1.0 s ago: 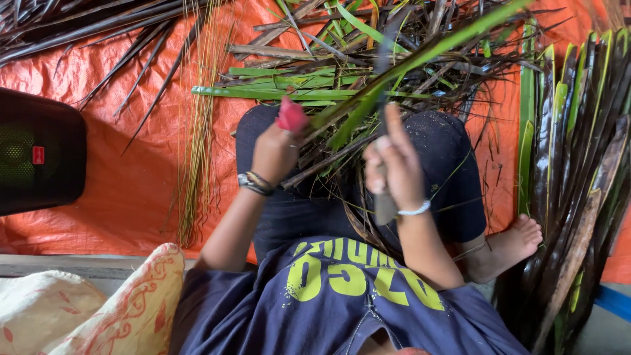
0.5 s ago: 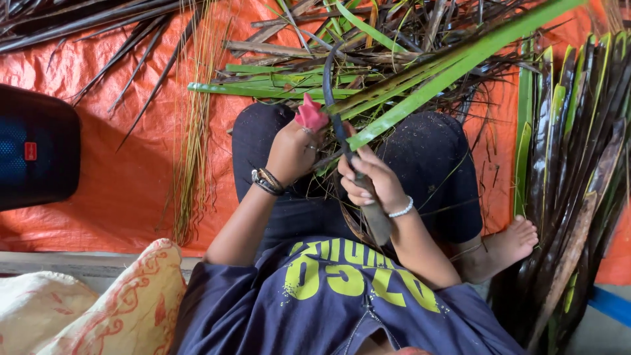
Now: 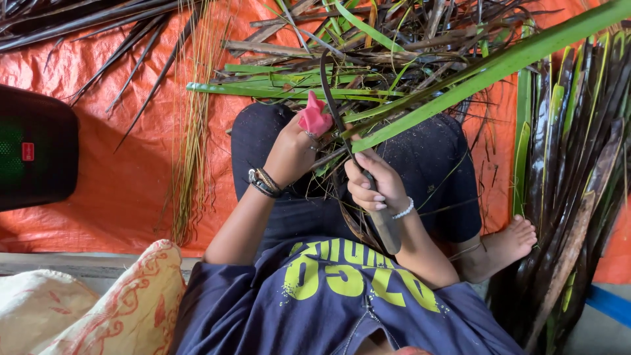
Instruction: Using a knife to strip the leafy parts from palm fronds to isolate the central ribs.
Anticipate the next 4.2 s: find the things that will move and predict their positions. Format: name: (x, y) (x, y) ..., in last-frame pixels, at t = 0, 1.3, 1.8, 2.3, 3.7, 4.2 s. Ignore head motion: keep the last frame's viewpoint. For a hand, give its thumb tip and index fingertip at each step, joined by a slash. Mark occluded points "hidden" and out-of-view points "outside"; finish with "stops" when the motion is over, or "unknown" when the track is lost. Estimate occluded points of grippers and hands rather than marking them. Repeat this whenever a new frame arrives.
curved knife with wooden handle: (350, 148) (396, 112) (467, 79) (512, 74) (357, 148) (359, 151)
long green palm leaflet with central rib: (458, 77) (464, 91) (401, 70) (386, 80) (439, 74) (440, 77)
left hand: (317, 128)/(332, 124) (308, 121)/(311, 122) (239, 102)/(245, 105) (156, 121)/(174, 115) (349, 147)/(349, 146) (350, 148)/(350, 147)
right hand: (360, 156)/(345, 125) (400, 127)/(387, 125) (474, 73)/(468, 54) (520, 60)/(520, 31) (372, 168)/(366, 125) (371, 170)/(361, 131)

